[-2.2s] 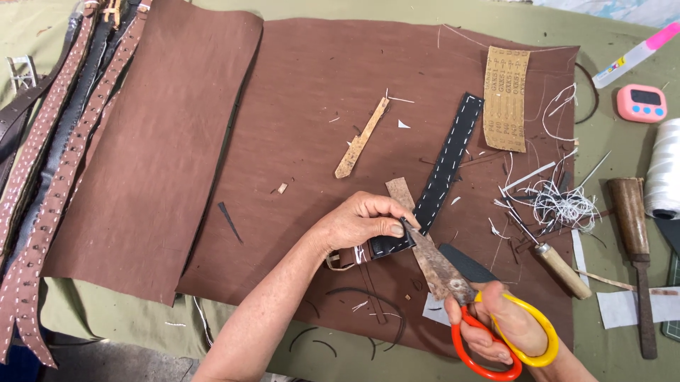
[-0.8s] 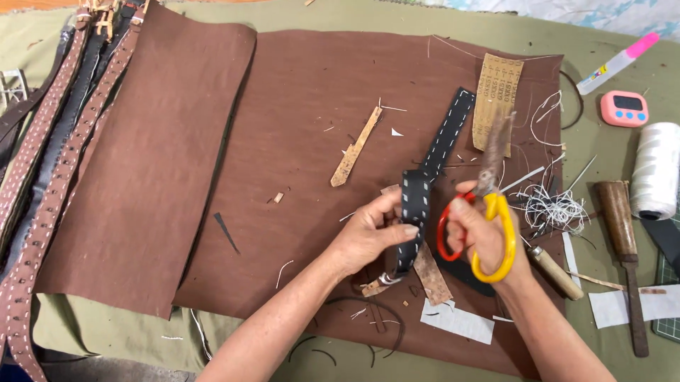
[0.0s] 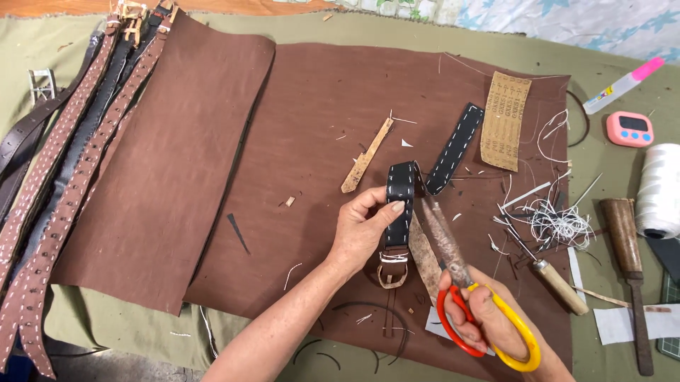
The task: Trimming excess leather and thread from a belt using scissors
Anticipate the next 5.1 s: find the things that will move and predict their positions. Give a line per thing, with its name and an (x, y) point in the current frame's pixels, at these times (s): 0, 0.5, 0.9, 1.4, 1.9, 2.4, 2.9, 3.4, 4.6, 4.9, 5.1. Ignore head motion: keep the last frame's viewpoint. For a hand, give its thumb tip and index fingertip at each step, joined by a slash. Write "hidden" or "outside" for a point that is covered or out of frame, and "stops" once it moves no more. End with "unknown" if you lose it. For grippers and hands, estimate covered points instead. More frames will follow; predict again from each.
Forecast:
scissors with red and yellow handles: (459, 274) (452, 277) (450, 278) (450, 275) (450, 280) (448, 280) (449, 280) (451, 281) (441, 280) stops
black belt with white stitching: (403, 178) (410, 180) (410, 182) (403, 180) (394, 177) (396, 182) (391, 185) (391, 186) (388, 185) (390, 179) (394, 178)
left hand: (402, 205)/(403, 197) (406, 210)/(407, 195) (402, 211)/(408, 200) (400, 203)/(401, 202) (394, 201)/(391, 196) (399, 204)/(399, 211) (406, 213)/(406, 211) (406, 213)/(407, 210) (401, 213)/(401, 215) (395, 205)/(397, 219) (395, 202)/(396, 222)
right hand: (479, 283)/(439, 290) (460, 287)/(432, 294) (464, 289)/(429, 294) (464, 285)/(430, 288) (468, 288)/(430, 291) (466, 287)/(427, 291) (472, 292)/(428, 291) (477, 288)/(431, 293) (454, 290)/(423, 295) (451, 289)/(426, 300) (442, 291)/(426, 298)

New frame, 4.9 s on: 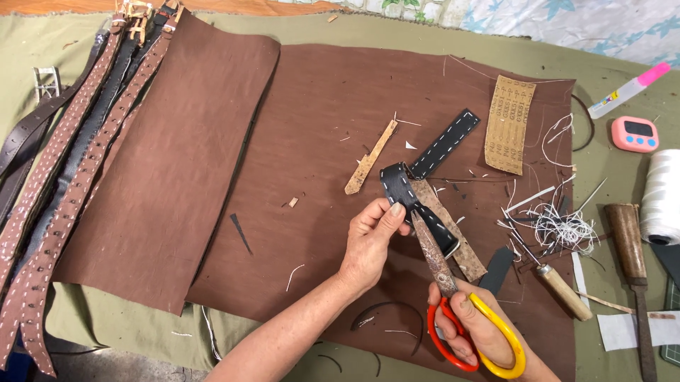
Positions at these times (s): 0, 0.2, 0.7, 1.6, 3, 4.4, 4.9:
scissors with red and yellow handles: (447, 284) (448, 286) (456, 290) (448, 291) (448, 287) (459, 289) (488, 274)
black belt with white stitching: (396, 181) (400, 181) (404, 185) (405, 187) (412, 188) (391, 187) (409, 198)
left hand: (400, 208)/(402, 222) (401, 205)/(401, 225) (405, 211)/(404, 225) (404, 210)/(398, 228) (405, 212)/(412, 192) (375, 195)/(387, 203) (388, 204)/(395, 206)
right hand: (456, 294)/(429, 304) (446, 295)/(430, 302) (472, 297)/(443, 313) (450, 308)/(435, 311) (471, 306)/(427, 300) (480, 309)/(438, 303) (480, 296)/(460, 279)

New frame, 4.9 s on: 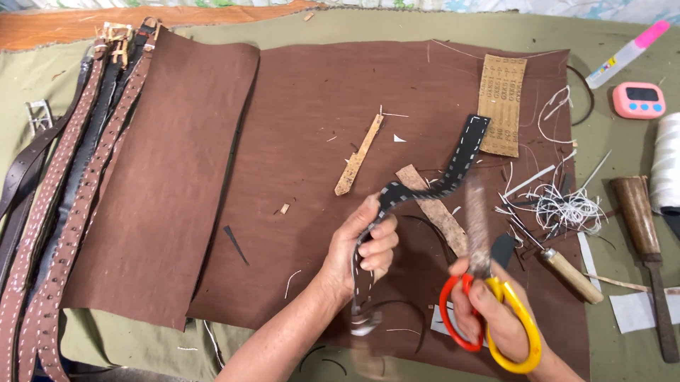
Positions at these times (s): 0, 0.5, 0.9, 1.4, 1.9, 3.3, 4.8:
scissors with red and yellow handles: (480, 265) (472, 267) (468, 269) (470, 259) (486, 255) (439, 285) (447, 285)
black belt with white stitching: (393, 194) (445, 243) (442, 243) (441, 235) (459, 242) (405, 189) (419, 190)
left hand: (373, 202)/(380, 203) (436, 263)/(446, 258) (434, 257)/(449, 255) (420, 240)/(416, 241) (438, 261)/(438, 249) (396, 217)/(397, 195) (390, 222)/(400, 195)
right hand: (472, 289)/(453, 272) (452, 291)/(447, 258) (448, 292)/(442, 257) (451, 280)/(445, 267) (455, 277)/(457, 265) (458, 306)/(420, 298) (484, 279)/(427, 304)

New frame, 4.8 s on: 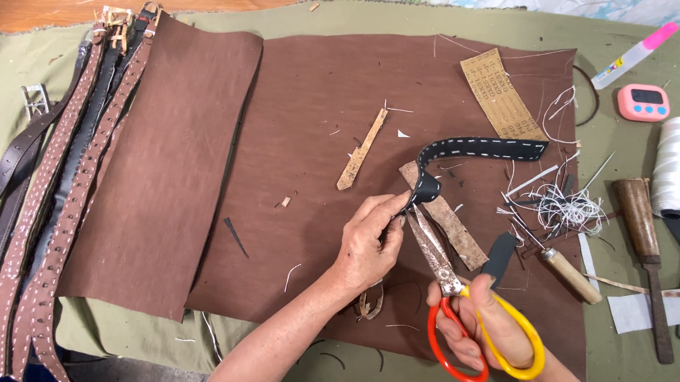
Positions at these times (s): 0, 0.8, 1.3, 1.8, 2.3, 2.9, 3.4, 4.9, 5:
black belt with white stitching: (426, 188) (423, 186) (420, 186) (418, 189) (416, 184) (414, 188) (412, 188) (404, 195) (403, 194)
right hand: (488, 279)/(429, 303) (484, 273)/(435, 304) (477, 274)/(434, 304) (462, 289)/(432, 303) (475, 278)/(439, 313) (453, 292)/(429, 306) (452, 295)/(431, 307) (463, 297)/(441, 314) (455, 297)/(436, 311)

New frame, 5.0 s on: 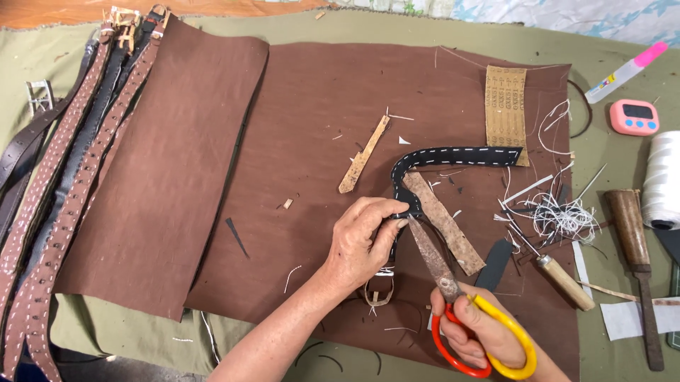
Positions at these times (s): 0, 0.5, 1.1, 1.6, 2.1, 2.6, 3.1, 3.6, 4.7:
black belt with white stitching: (406, 197) (400, 200) (402, 197) (390, 187) stops
right hand: (455, 300)/(435, 315) (435, 320)/(427, 306) (432, 304)/(435, 308) (434, 303)/(438, 307) (448, 298)/(426, 302) (488, 288)/(432, 308) (495, 281)/(437, 307) (496, 289)/(440, 308) (487, 296)/(437, 306)

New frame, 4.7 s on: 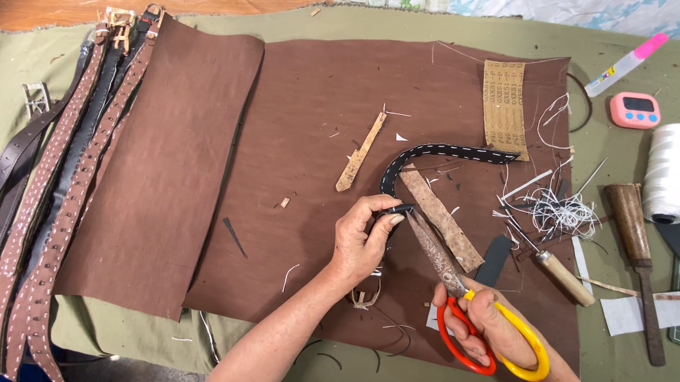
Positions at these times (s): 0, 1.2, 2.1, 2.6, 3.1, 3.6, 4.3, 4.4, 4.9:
left hand: (396, 214)/(397, 204) (386, 218)/(399, 217) (388, 219)/(394, 223) (387, 217)/(397, 216) (399, 220)/(402, 209) (394, 219)/(397, 212) (383, 204)/(385, 193) (385, 205)/(388, 194) (394, 212)/(396, 201)
right hand: (487, 294)/(437, 304) (451, 293)/(435, 303) (456, 287)/(442, 302) (433, 295)/(444, 305) (434, 296)/(437, 303) (444, 291)/(427, 307) (464, 309)/(447, 299) (474, 290)/(443, 295) (479, 303)/(427, 302)

